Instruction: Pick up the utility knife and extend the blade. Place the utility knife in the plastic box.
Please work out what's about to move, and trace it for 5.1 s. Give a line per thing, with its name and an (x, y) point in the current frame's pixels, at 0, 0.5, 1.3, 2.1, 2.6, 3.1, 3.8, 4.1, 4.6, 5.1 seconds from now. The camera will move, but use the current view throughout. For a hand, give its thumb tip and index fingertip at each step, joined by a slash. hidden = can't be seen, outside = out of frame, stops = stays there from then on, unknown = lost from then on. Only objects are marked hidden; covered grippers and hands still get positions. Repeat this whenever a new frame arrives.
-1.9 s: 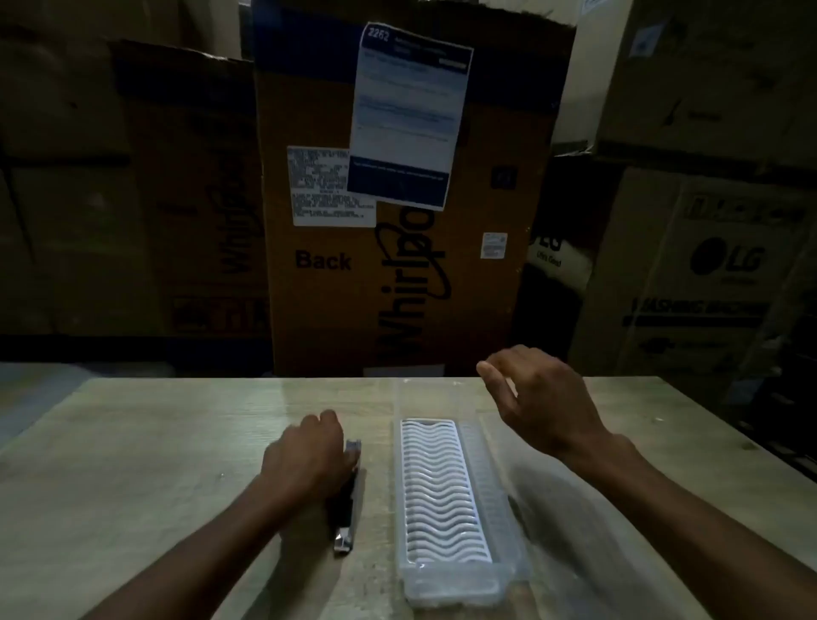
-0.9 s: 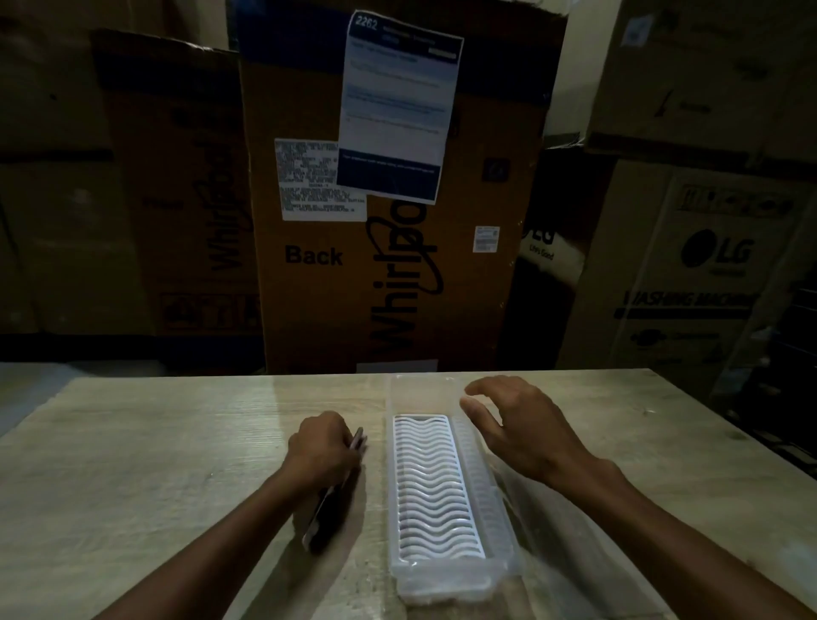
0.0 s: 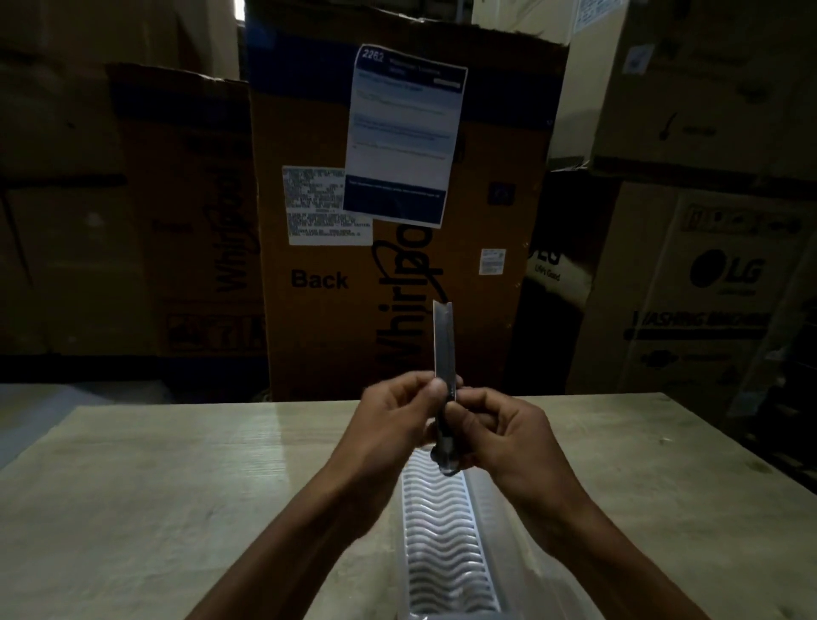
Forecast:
metal utility knife: (446, 387) (439, 373) (460, 388) (469, 377) (477, 369) (482, 370) (478, 367) (455, 364) (459, 362) (458, 391)
left hand: (435, 379)/(461, 386) (435, 378)/(451, 384) (449, 375)/(484, 403) (438, 364)/(512, 411) (445, 371)/(513, 417) (456, 370)/(520, 417) (449, 345)/(522, 386) (446, 330)/(500, 360) (464, 353)/(488, 358) (468, 370)/(487, 383)
right hand: (450, 411)/(437, 398) (450, 404)/(470, 353) (456, 422)/(467, 329) (468, 364)/(482, 270) (480, 337)/(487, 262) (485, 334)/(493, 258) (477, 363)/(485, 275) (509, 354)/(515, 299) (458, 422)/(470, 381) (452, 446)/(453, 402)

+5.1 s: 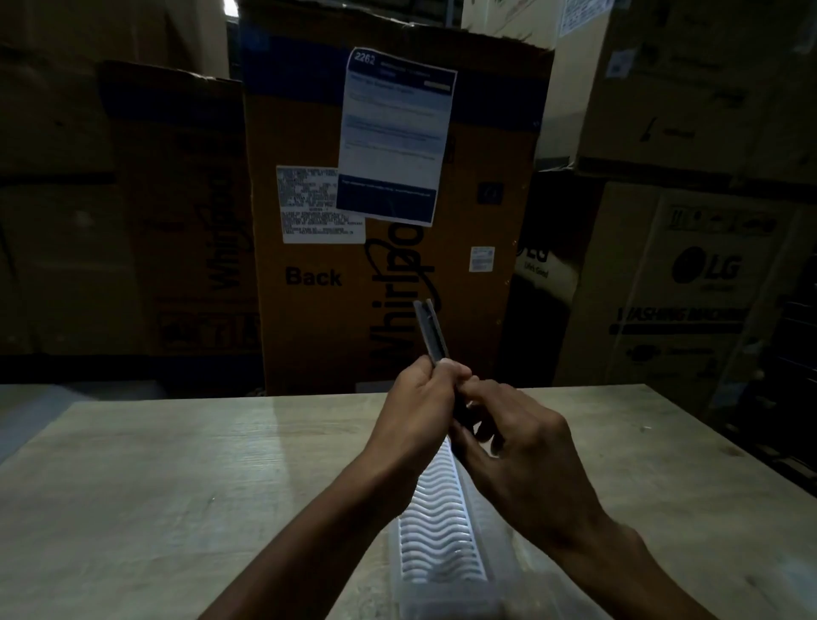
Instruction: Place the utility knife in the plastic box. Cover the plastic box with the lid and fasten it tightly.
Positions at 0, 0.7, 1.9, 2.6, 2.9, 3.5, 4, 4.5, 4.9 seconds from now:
metal utility knife: (447, 377) (424, 483) (430, 493) stops
translucent plastic lid: (570, 520) (570, 520) (563, 511) (443, 483) stops
left hand: (456, 358)/(474, 371) (401, 425)/(370, 368) (408, 435)/(395, 402) (404, 406)/(398, 411) (408, 426)/(386, 406) (410, 426)/(402, 408) (404, 431)/(394, 398) (409, 415)/(397, 388) (412, 418)/(398, 391)
right hand: (442, 429)/(443, 388) (418, 499)/(424, 465) (493, 479)/(523, 453) (409, 446)/(443, 425) (427, 440)/(450, 421) (438, 434)/(465, 401) (433, 438)/(461, 401) (430, 437)/(457, 405) (431, 431)/(459, 395)

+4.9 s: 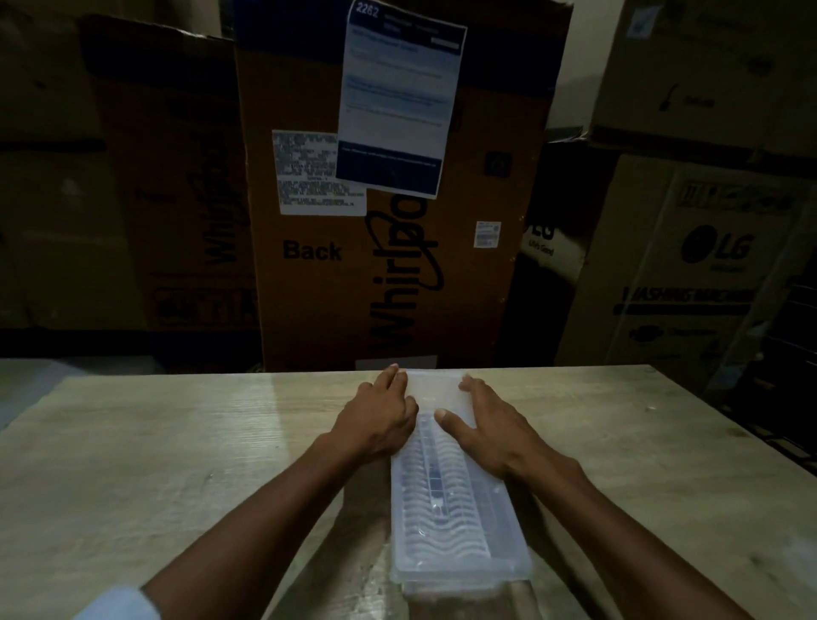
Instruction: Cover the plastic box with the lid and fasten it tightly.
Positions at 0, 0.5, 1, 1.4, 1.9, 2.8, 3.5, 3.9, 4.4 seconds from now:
clear plastic box with white wavy insert: (447, 482) (447, 482) (444, 462) (442, 460) stops
translucent plastic lid: (449, 461) (449, 460) (445, 447) (443, 444) stops
left hand: (415, 396)/(400, 369) (419, 410)/(411, 391) (428, 440)/(411, 395) (428, 443)/(407, 399) (464, 464)/(434, 448) (429, 426)/(416, 389) (433, 387)/(424, 365) (432, 388)/(422, 375) (434, 450)/(425, 402)
right hand: (434, 409)/(463, 374) (434, 406)/(456, 374) (436, 402)/(449, 386) (443, 445)/(442, 434) (454, 426)/(444, 410) (431, 395)/(431, 380) (425, 428)/(444, 393) (430, 425)/(442, 406) (435, 438)/(441, 406)

